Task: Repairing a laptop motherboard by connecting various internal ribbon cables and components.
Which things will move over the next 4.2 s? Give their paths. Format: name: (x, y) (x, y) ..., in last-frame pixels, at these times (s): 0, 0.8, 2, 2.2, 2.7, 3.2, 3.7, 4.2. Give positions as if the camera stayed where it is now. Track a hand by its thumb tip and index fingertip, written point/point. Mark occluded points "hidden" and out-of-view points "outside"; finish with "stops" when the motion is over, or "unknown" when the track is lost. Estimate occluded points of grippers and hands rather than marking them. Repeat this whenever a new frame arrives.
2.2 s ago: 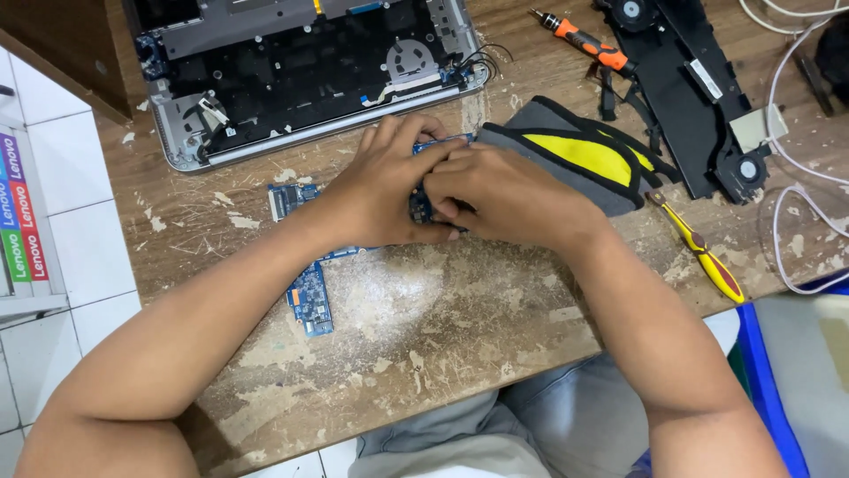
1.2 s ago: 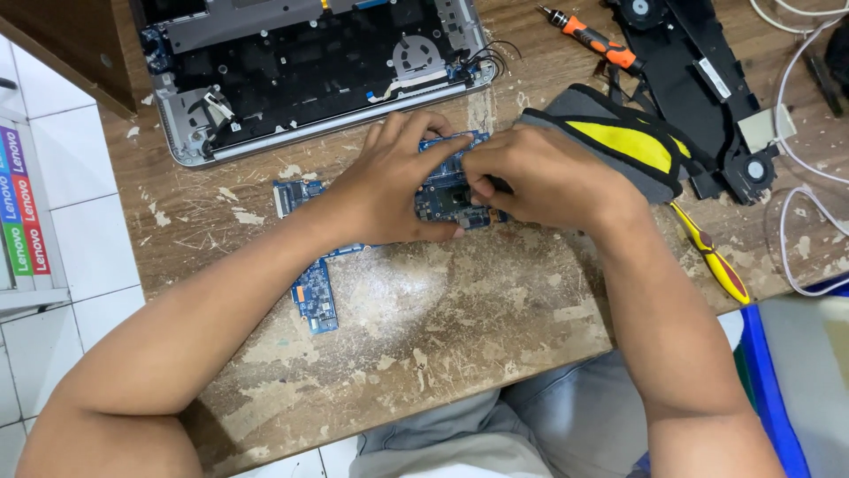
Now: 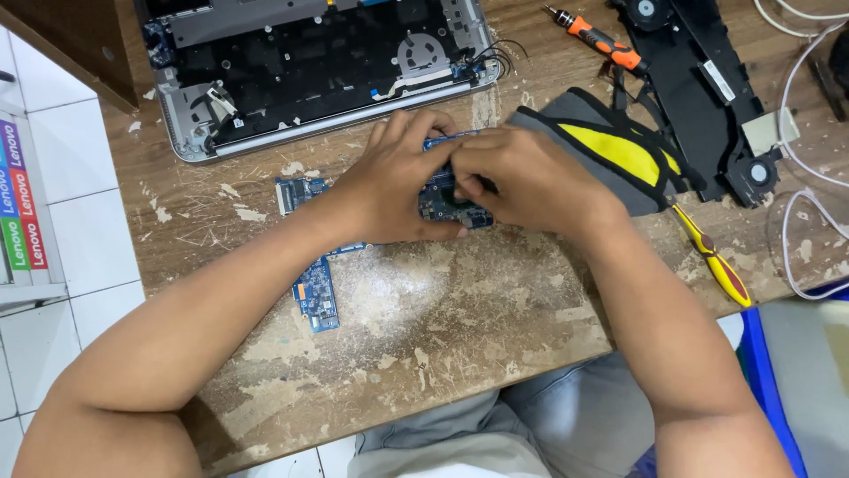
grey and yellow cloth with black trim: (597, 151) (589, 153) (608, 149) (603, 147) (606, 149) (606, 154) (619, 149) (589, 155)
right hand: (475, 194)/(481, 197) (461, 195)/(470, 200) (488, 200)/(495, 197) (487, 202)/(488, 201) (487, 198)/(490, 196) (476, 192)/(483, 190) (495, 202)/(508, 199) (470, 209)/(475, 206)

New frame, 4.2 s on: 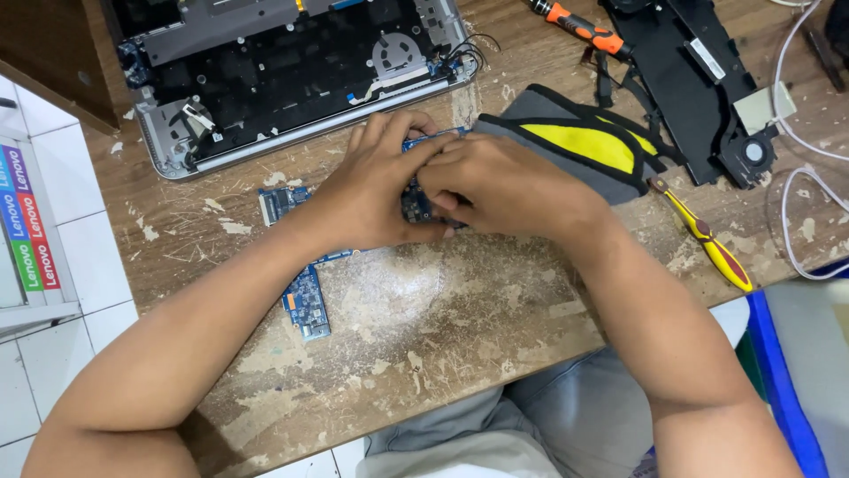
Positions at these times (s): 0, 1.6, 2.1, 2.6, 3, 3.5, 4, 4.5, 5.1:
blue laptop motherboard: (414, 203) (419, 202) (415, 194) (426, 196) (425, 195) (423, 193) (425, 190) stops
grey and yellow cloth with black trim: (573, 146) (611, 138) (564, 155) stops
left hand: (439, 240)/(451, 146) (448, 240)/(450, 148) (441, 208)/(442, 162) (450, 205)/(451, 199) (448, 198)/(448, 193) (445, 193)/(445, 189) (446, 192)/(444, 188) (449, 198)/(448, 193) (452, 192)/(452, 188)
right hand: (454, 208)/(457, 206) (452, 195)/(461, 175) unknown

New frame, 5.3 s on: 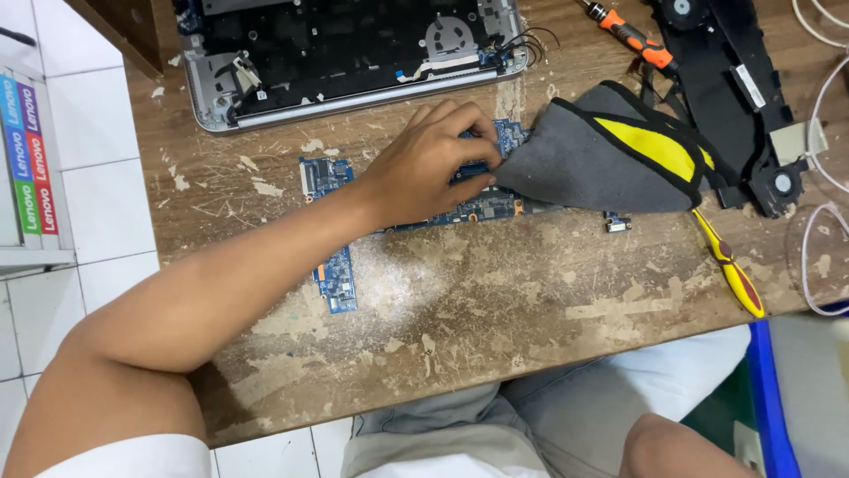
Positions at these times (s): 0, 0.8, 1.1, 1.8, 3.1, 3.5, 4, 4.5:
grey and yellow cloth with black trim: (612, 151) (670, 135) (645, 138) (649, 142) (615, 143) (621, 142) stops
left hand: (488, 177)/(490, 173) (495, 235)/(501, 120) (490, 227)/(500, 116) (489, 226)/(501, 119) stops

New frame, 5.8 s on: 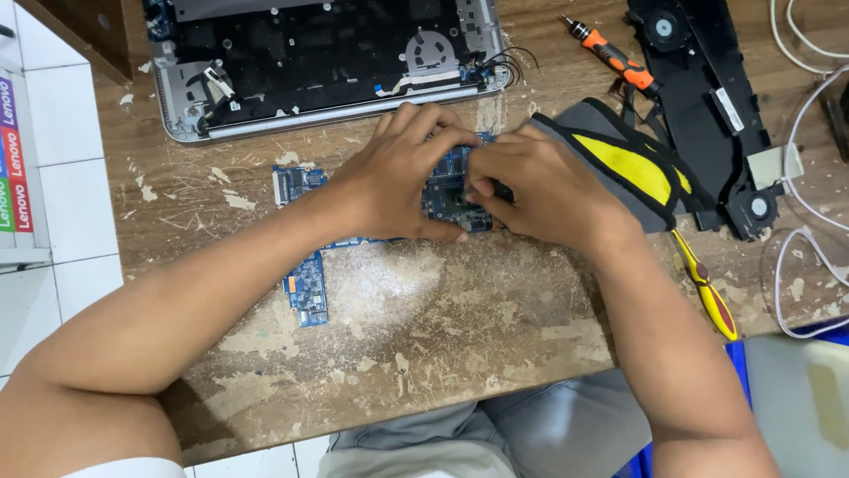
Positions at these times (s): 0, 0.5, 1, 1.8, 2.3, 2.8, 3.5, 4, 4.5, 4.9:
blue laptop motherboard: (438, 198) (436, 198) (425, 199) (430, 172) (433, 177) (437, 173) (437, 181) stops
grey and yellow cloth with black trim: (614, 163) (643, 167) (608, 177) (625, 156) (625, 164) (628, 161) (625, 164) (630, 177) (633, 186) (634, 187)
left hand: (464, 243)/(475, 139) (461, 248)/(473, 118) (443, 251)/(452, 110) (446, 214)/(455, 92) (452, 213)/(438, 146) (447, 206)/(438, 159) (450, 207)/(436, 171) (448, 203)/(417, 183) (445, 206)/(429, 174) (443, 206)/(439, 180)
right hand: (481, 195)/(495, 198) (508, 167)/(520, 172) (566, 113)/(576, 105) (624, 86)/(622, 79) (593, 99)/(583, 88) (597, 103)/(593, 102) (591, 104)/(582, 95) (589, 108)/(593, 108) (585, 107)/(583, 101) (579, 105)/(580, 99)

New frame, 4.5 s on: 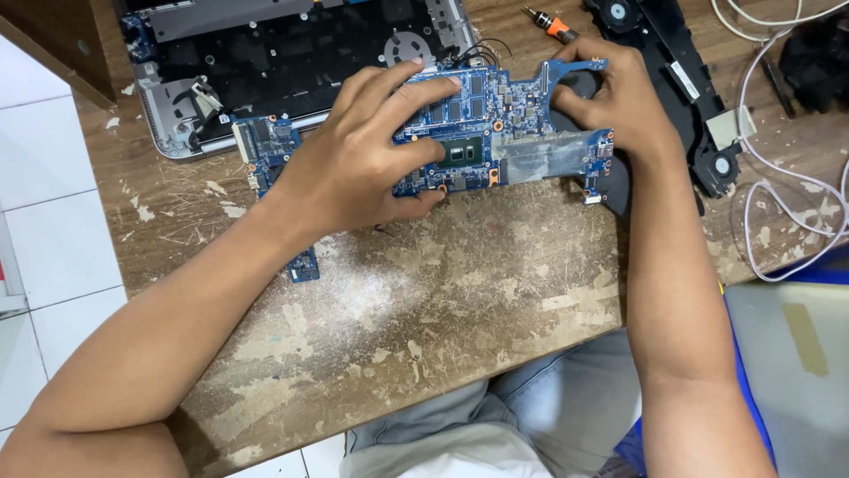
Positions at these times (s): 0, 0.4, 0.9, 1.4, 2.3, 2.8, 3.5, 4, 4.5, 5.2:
blue laptop motherboard: (431, 167) (430, 170) (430, 171) (429, 173) (427, 175) (426, 171) (424, 161) (418, 171) (420, 177) (424, 185)
grey and yellow cloth with black trim: (610, 157) (611, 158) (612, 162) (612, 163) (614, 166) (616, 169) (620, 130) (605, 154) (571, 180) (579, 160)
left hand: (442, 192)/(424, 162) (439, 193)/(433, 167) (439, 195)/(425, 167) (439, 197)/(446, 155) (439, 196)/(449, 158) (436, 202)/(440, 159) (434, 195)/(440, 130) (432, 202)/(416, 163) (437, 212)/(441, 140) (448, 221)/(435, 151)
right hand: (558, 88)/(556, 83) (552, 87)/(553, 81) (555, 89)/(552, 80) (557, 89)/(550, 77) (552, 106)/(543, 91) (552, 105)/(550, 96) (628, 27)/(632, 33) (572, 74)/(583, 75) (505, 125)/(513, 117) (455, 184)/(445, 176)

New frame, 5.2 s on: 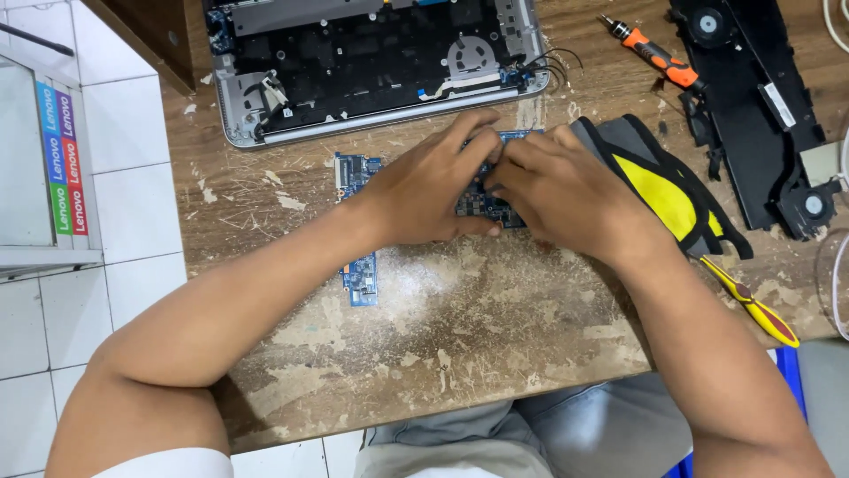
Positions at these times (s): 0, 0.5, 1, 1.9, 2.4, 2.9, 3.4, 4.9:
grey and yellow cloth with black trim: (646, 186) (651, 190) (654, 186) (669, 188) (675, 187) (671, 186) (679, 191) (678, 191)
right hand: (506, 197)/(497, 188) (506, 193)/(499, 187) (502, 202)/(494, 195) (509, 197)/(504, 194) (518, 182)/(512, 177) (515, 186)/(506, 177) (520, 191)/(509, 182) (521, 190)/(512, 183)

